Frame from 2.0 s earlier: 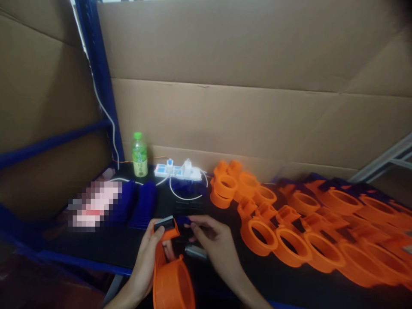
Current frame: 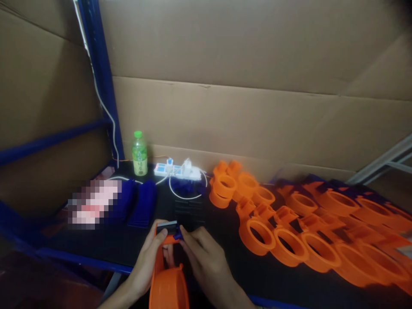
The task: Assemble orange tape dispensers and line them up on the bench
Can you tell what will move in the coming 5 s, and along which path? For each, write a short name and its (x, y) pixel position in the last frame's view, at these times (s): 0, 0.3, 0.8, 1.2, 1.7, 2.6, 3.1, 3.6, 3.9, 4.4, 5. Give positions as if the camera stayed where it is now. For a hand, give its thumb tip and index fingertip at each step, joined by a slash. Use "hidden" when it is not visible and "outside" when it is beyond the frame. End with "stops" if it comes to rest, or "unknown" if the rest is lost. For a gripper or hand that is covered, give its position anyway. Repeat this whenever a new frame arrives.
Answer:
orange tape dispenser body: (168, 276) (169, 276) (167, 277) (167, 276) (174, 275) (173, 272) (177, 274) (177, 272) (178, 270) (186, 269) (187, 269)
small blue side cap: (178, 233) (178, 231) (176, 231) (174, 233) (174, 231) (166, 233) (168, 235) (168, 234) (169, 234) (162, 234) (162, 233)
blue plastic cover plate: hidden hidden hidden hidden hidden hidden hidden (147, 191) (155, 187) (185, 240) (188, 243)
right hand: (186, 242)/(178, 226) (187, 242)/(178, 224) (186, 243)/(178, 224) (180, 251)/(175, 230) (185, 243)/(175, 223) (183, 230)/(171, 227) (164, 198)/(164, 179) (149, 196)/(152, 169) (164, 185)/(161, 167) (189, 248)/(181, 235) (197, 254)/(194, 243)

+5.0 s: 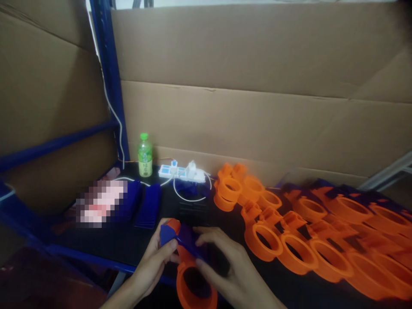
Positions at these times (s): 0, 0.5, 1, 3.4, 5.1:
orange tape dispenser body: (191, 271) (190, 274) (191, 277) (321, 198) (323, 198)
small blue side cap: (167, 234) (166, 241) (169, 279) hidden hidden
blue plastic cover plate: (192, 245) (196, 258) (203, 281) hidden hidden
left hand: (176, 237)/(175, 222) (174, 246)/(174, 223) (180, 297)/(184, 234) (176, 232)/(184, 233) (177, 235)/(185, 230)
right hand: (201, 256)/(198, 245) (197, 250)/(198, 245) (199, 251)/(193, 243) (311, 194)/(319, 188) unknown

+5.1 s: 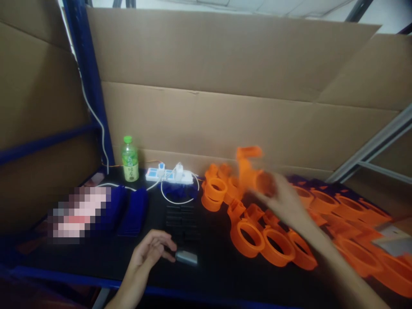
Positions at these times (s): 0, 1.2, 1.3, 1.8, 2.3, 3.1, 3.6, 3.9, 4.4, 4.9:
orange tape dispenser body: hidden (154, 273) (154, 273) (155, 274) (152, 275) (152, 278) (156, 283) (158, 284) (160, 286) (162, 285)
serrated metal blade: hidden hidden hidden hidden (187, 248) (186, 238) (188, 242) (188, 242) (177, 239) (170, 237)
left hand: (162, 241)/(171, 235) (153, 234)/(165, 229) (154, 234)/(165, 230) (155, 235)/(166, 231) (156, 234)/(171, 238) (157, 242)/(170, 235) (162, 248)/(173, 237) (165, 250)/(175, 244) (167, 252)/(175, 247) (168, 251)/(176, 248)

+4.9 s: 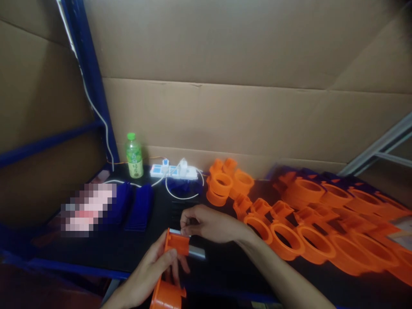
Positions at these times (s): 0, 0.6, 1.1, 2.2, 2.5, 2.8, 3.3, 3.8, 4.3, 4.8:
orange tape dispenser body: (170, 277) (163, 271) (163, 270) (170, 270) (170, 271) (160, 268) (160, 269) (167, 269) (165, 273) (164, 275)
serrated metal blade: (176, 232) (169, 221) (168, 221) (167, 220) (166, 221) (160, 216) (160, 218) (154, 216) (159, 220) (160, 221)
black blade retainer: hidden hidden hidden (167, 227) (164, 227) (160, 222) (161, 225) (156, 222) (159, 227) (160, 227)
small blue side cap: hidden hidden hidden hidden hidden hidden (185, 182) (169, 220) (170, 226) (170, 227)
left hand: (176, 246)/(183, 243) (165, 232)/(175, 233) (165, 232)/(174, 229) (169, 235)/(173, 227) (169, 235)/(172, 225) (161, 227)/(172, 237) (161, 227)/(172, 237) (163, 227)/(167, 227) (164, 236)/(169, 231) (165, 239)/(170, 231)
right hand: (185, 232)/(184, 234) (197, 220)/(197, 222) (194, 215)/(189, 207) (180, 231)/(173, 226) (177, 233)/(170, 226) (181, 192)/(177, 188) (181, 181)/(181, 179) (176, 223)/(173, 219) (180, 233)/(171, 229) (180, 238)/(171, 232)

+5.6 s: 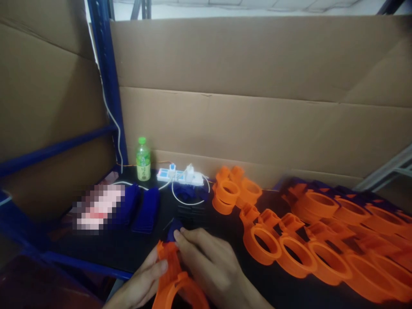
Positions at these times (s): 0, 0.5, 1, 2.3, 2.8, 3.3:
orange tape dispenser body: (175, 282) (171, 277) (170, 274) (191, 272) (189, 272) (183, 276)
small blue side cap: (174, 229) (160, 234) (161, 234) (163, 235) (161, 236) (158, 248)
blue plastic cover plate: hidden (149, 200) (150, 199) (183, 234) (181, 238) (192, 262)
left hand: (166, 254)/(174, 236) (164, 229)/(179, 243) (165, 230)/(182, 243) (170, 240)/(174, 229) (170, 239)/(172, 227) (166, 247)/(166, 219)
right hand: (186, 246)/(175, 234) (160, 203)/(159, 202) (152, 201)/(158, 191) (201, 248)/(189, 241) (200, 252)/(186, 247) (183, 235)/(181, 233)

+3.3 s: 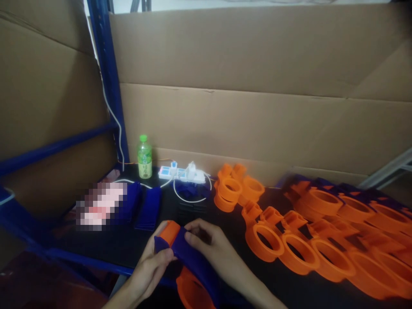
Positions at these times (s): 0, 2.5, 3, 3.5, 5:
orange tape dispenser body: (187, 275) hidden (288, 199) stops
orange tape dispenser body: (250, 185) (250, 185) (250, 185) (256, 180) (183, 260)
left hand: (169, 245)/(168, 217) (170, 233)/(181, 224) (174, 235)/(184, 229) (176, 236)/(184, 231) (164, 223)/(177, 217)

